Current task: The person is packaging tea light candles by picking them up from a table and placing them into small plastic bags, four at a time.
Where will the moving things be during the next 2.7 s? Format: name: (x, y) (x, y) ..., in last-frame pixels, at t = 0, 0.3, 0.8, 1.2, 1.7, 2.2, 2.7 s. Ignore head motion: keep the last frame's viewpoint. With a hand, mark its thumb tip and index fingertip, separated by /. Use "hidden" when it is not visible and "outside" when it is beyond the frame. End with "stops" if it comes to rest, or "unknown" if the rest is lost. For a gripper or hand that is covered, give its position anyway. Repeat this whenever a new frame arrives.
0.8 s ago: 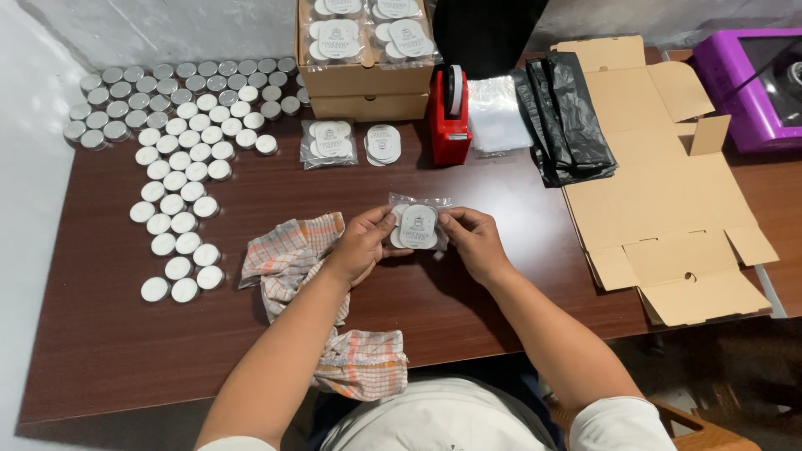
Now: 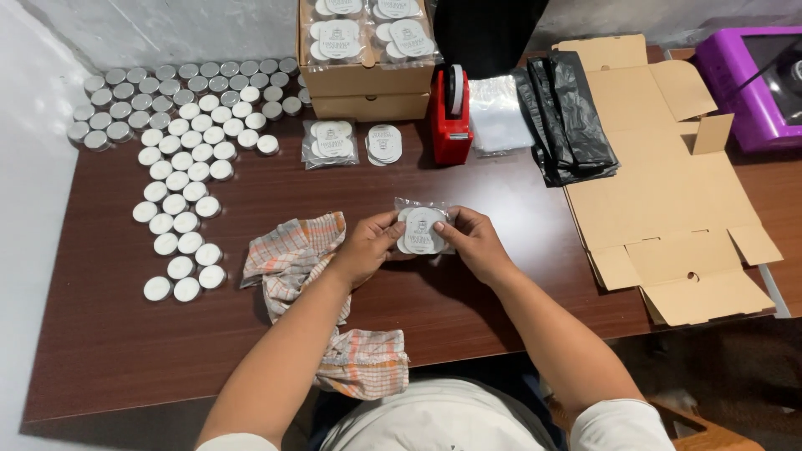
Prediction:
clear plastic bag of tea lights with label: (421, 229) (417, 222) (415, 217) (418, 213) (419, 215) (333, 129) (332, 133)
left hand: (411, 220)/(418, 205) (404, 216)/(411, 203) (412, 222)/(404, 197) (415, 226)/(405, 199) (411, 225)/(403, 198) (320, 135)/(309, 122) (326, 131)/(308, 116)
right hand: (426, 225)/(424, 225) (431, 225)/(425, 218) (424, 235)/(425, 215) (434, 226)/(434, 212) (443, 217)/(437, 218) (434, 226)/(429, 213) (423, 240)/(418, 227)

